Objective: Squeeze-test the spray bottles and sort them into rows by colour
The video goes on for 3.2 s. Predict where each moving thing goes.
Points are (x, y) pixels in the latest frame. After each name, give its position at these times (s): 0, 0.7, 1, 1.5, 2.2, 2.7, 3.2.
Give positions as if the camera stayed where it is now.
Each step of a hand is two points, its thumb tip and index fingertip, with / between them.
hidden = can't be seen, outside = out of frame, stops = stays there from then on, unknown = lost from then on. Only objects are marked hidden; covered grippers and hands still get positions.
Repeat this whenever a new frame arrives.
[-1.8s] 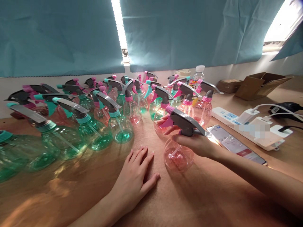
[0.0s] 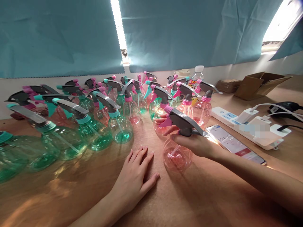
right hand: (171, 136)/(157, 113) (174, 139)/(172, 133) (173, 137)/(160, 127) (174, 135)/(165, 133) (168, 135)/(158, 130) (168, 145)/(163, 119) (181, 157)/(179, 134)

